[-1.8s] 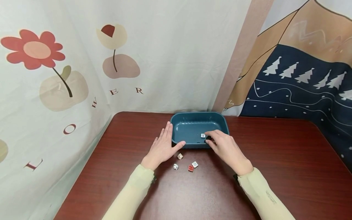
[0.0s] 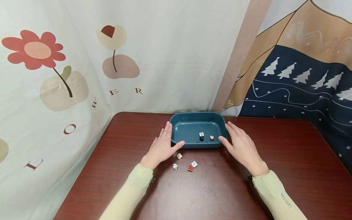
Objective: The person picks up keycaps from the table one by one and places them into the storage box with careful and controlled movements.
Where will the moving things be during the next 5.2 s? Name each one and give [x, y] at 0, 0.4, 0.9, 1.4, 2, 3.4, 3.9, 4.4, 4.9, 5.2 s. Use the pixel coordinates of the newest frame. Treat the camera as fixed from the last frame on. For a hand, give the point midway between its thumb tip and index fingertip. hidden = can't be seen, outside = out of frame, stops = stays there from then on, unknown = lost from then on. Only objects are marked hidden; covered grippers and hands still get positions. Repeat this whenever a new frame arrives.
dark gray keycap: hidden hidden hidden [156, 162] [156, 162] [156, 164] [158, 162] [173, 149] [182, 135] [185, 134]

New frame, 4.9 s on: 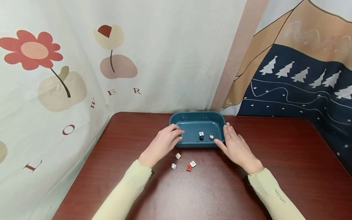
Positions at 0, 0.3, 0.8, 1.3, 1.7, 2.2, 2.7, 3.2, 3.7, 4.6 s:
left hand: [178, 137] [181, 135] [183, 134] [181, 130] [177, 135] [173, 148] [175, 164] [172, 170] [168, 169] [166, 167]

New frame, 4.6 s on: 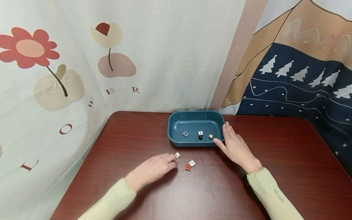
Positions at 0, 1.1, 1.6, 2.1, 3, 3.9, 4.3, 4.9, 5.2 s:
left hand: [165, 167] [176, 140] [180, 135] [180, 134] [184, 134] [183, 158] [180, 163] [175, 163] [170, 162]

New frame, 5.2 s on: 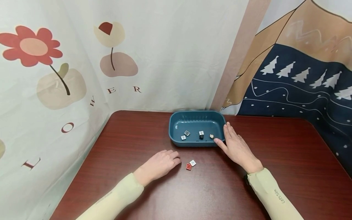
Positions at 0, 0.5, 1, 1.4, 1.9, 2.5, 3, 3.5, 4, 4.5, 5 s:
left hand: [171, 162] [168, 162] [175, 154] [178, 140] [180, 127] [181, 127] [185, 128] [196, 146] [199, 165] [192, 168] [186, 168]

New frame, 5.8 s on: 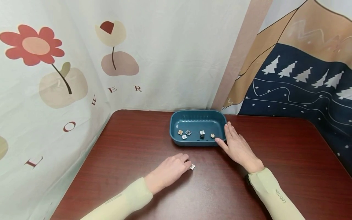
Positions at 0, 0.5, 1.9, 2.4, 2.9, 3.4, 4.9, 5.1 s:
left hand: [182, 167] [181, 153] [193, 133] [195, 130] [195, 137] [196, 151] [190, 170] [188, 171]

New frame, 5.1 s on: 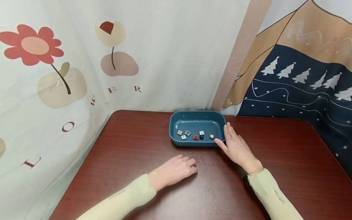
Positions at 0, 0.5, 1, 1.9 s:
left hand: [187, 172] [184, 171] [182, 165] [191, 137]

